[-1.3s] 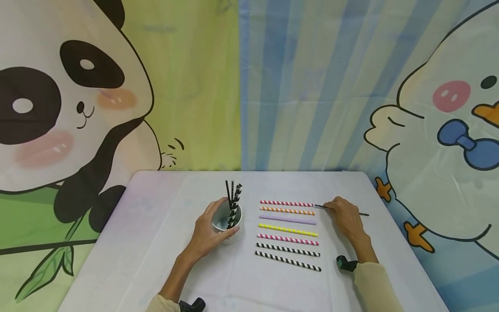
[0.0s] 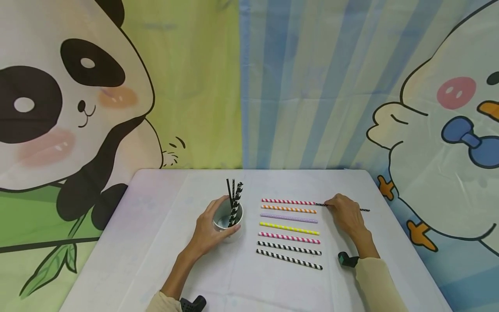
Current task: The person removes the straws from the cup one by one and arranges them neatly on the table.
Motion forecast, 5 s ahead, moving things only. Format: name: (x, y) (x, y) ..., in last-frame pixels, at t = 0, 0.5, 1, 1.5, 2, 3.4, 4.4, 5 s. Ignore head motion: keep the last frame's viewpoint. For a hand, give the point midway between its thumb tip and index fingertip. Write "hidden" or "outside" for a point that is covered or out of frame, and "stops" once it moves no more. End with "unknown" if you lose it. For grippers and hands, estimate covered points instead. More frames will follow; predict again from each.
black and white striped straw: (235, 205) (235, 205) (235, 205) (235, 205) (235, 205) (236, 205) (242, 201) (249, 191)
right hand: (327, 205) (327, 205) (328, 201) (320, 190) (291, 188) (237, 196) (244, 187) (253, 181)

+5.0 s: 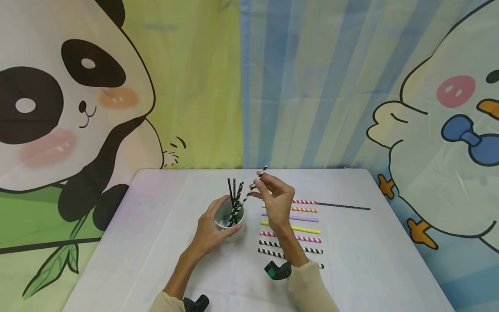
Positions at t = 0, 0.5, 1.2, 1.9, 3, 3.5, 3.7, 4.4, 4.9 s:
black and white striped straw: (250, 191) (262, 190) (282, 189) (316, 191) (347, 209) (350, 216) stops
right hand: (254, 180) (267, 176) (291, 176) (321, 181) (332, 204) (333, 214) (334, 216) (331, 213) (330, 213)

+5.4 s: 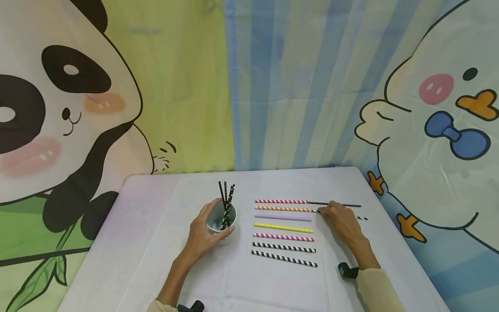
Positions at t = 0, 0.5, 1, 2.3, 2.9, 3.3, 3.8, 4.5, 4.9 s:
right hand: (321, 212) (321, 211) (321, 211) (313, 199) (280, 196) (258, 196) (238, 198) (229, 196) (228, 196)

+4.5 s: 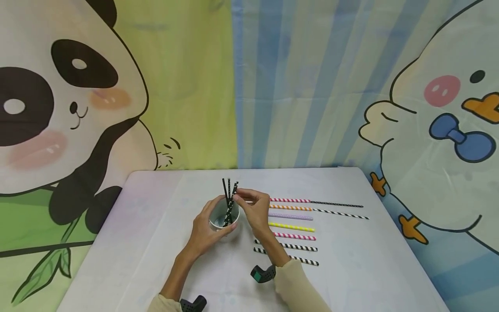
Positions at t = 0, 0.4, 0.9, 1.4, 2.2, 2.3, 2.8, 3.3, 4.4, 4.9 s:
black straw with white pattern: (232, 203) (230, 203) (233, 201) (236, 198) (245, 191) (247, 190) (260, 187) (275, 186) (295, 189) (308, 192)
right hand: (232, 193) (231, 193) (236, 189) (238, 186) (249, 179) (251, 178) (265, 176) (281, 175) (301, 179) (313, 183)

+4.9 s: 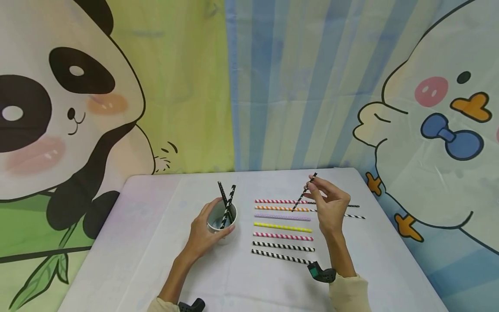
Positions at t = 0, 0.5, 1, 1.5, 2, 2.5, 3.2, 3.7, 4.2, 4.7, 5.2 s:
black straw with white pattern: (304, 192) (313, 197) (325, 204) (333, 209) (336, 216) (339, 219) stops
right hand: (309, 183) (314, 188) (313, 199) (317, 207) (319, 213) (323, 218) stops

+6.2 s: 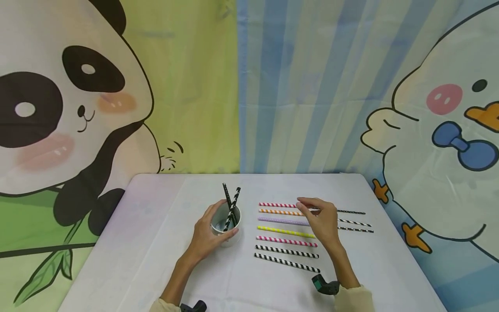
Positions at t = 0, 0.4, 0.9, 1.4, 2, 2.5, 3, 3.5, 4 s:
black straw with small white marks: hidden hidden (236, 207) (235, 207) (235, 206) (238, 203) (244, 195) (261, 190) (283, 192)
right hand: (296, 203) (264, 198) (245, 199) (234, 199) (237, 197) (242, 190) (249, 181) (266, 176) (290, 179)

